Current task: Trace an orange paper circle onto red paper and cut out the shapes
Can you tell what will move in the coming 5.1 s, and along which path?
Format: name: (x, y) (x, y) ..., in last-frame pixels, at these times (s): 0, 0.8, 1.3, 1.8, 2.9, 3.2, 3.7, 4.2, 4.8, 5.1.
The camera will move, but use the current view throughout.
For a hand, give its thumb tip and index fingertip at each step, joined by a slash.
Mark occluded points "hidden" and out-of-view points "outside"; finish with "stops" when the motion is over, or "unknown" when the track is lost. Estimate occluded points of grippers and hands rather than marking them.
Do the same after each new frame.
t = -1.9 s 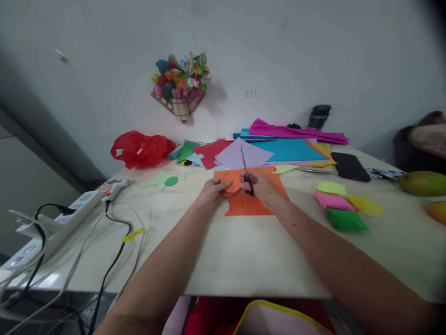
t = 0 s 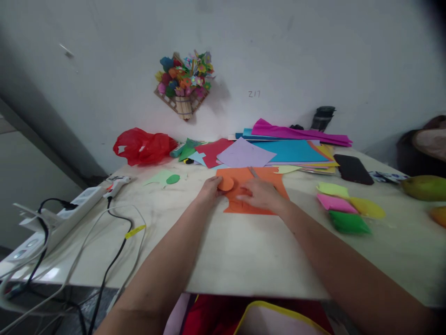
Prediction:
orange paper circle: (226, 183) (226, 181) (227, 182) (219, 180) (234, 187) (235, 193) (236, 196) stops
small orange paper scrap: (238, 201) (240, 198) (271, 188) (300, 179) stops
left hand: (223, 177)/(226, 178) (224, 175)/(225, 176) (225, 175)/(227, 177) (217, 173)/(217, 174) (236, 180)/(231, 184) (238, 183)/(230, 190) (239, 187)/(234, 191) (241, 189)/(236, 191) (230, 187)/(231, 183) (222, 194)/(223, 191)
right hand: (241, 195)/(242, 190) (241, 198)/(240, 199) (290, 172)/(290, 168) (257, 187)/(260, 183) (251, 181)/(252, 179) (250, 182)/(253, 179) (250, 181)/(253, 179) (250, 181)/(250, 176) (239, 201)/(234, 188) (239, 204)/(235, 192)

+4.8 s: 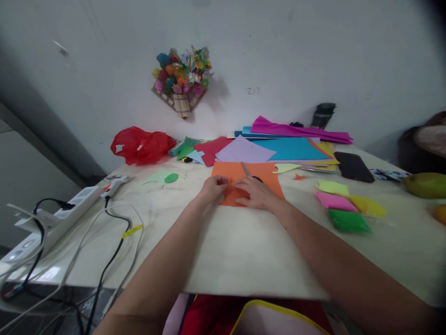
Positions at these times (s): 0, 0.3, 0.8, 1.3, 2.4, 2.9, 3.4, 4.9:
black-handled scissors: (249, 174) (249, 174) (249, 174) (249, 174) (250, 177) (250, 176) (248, 175) (274, 166)
left hand: (229, 186)/(230, 182) (221, 192)/(221, 190) (222, 195)/(221, 190) (225, 198)/(221, 190) (233, 199)/(225, 189) (233, 195)/(229, 179) (231, 194)/(220, 175) (227, 197)/(221, 191)
right hand: (237, 200)/(233, 187) (237, 203)/(233, 191) (236, 202)/(233, 191) (236, 197)/(233, 190) (252, 181)/(258, 178) (251, 181)/(257, 179) (250, 180)/(257, 178) (259, 180)/(265, 178)

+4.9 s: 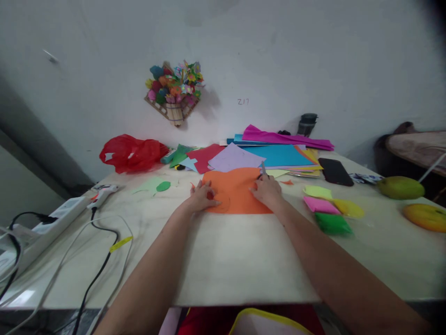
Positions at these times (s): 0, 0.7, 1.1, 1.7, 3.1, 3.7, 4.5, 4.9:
orange paper circle: (222, 201) (215, 186) (202, 183) (217, 189) (217, 200) (224, 202) hidden hidden
orange paper sheet: (237, 191) (231, 191) (220, 181) (222, 195) (220, 190) (218, 190) stops
left hand: (220, 204)/(214, 198) (215, 186)/(206, 191) (200, 182)/(197, 187) (212, 188)/(208, 191) (220, 201)/(214, 197) (213, 185)/(211, 179) (246, 227)/(232, 201) (246, 227)/(233, 201)
right hand: (251, 187)/(257, 184) (239, 191)/(246, 180) (241, 189)/(248, 179) (232, 200)/(234, 185) (232, 199)/(227, 185) (229, 206)/(223, 196) (250, 182)/(246, 180) (255, 180)/(250, 180)

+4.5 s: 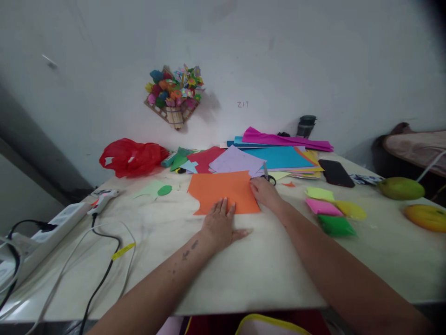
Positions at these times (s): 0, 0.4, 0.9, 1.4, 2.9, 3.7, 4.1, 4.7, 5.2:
black pencil: hidden hidden (255, 167) (254, 167) (248, 188) (240, 184) (235, 182) (232, 181) (231, 181)
left hand: (250, 231)/(235, 204) (251, 232)/(236, 205) (251, 232)/(236, 205) (252, 231)/(236, 205) (254, 221)/(237, 202) (253, 224)/(233, 203) stops
right hand: (252, 185)/(248, 183) (257, 182)/(252, 183) (266, 169)/(263, 166) (249, 177)/(255, 181) (232, 184)/(231, 182) (223, 193)/(224, 195) (222, 195)/(225, 198) stops

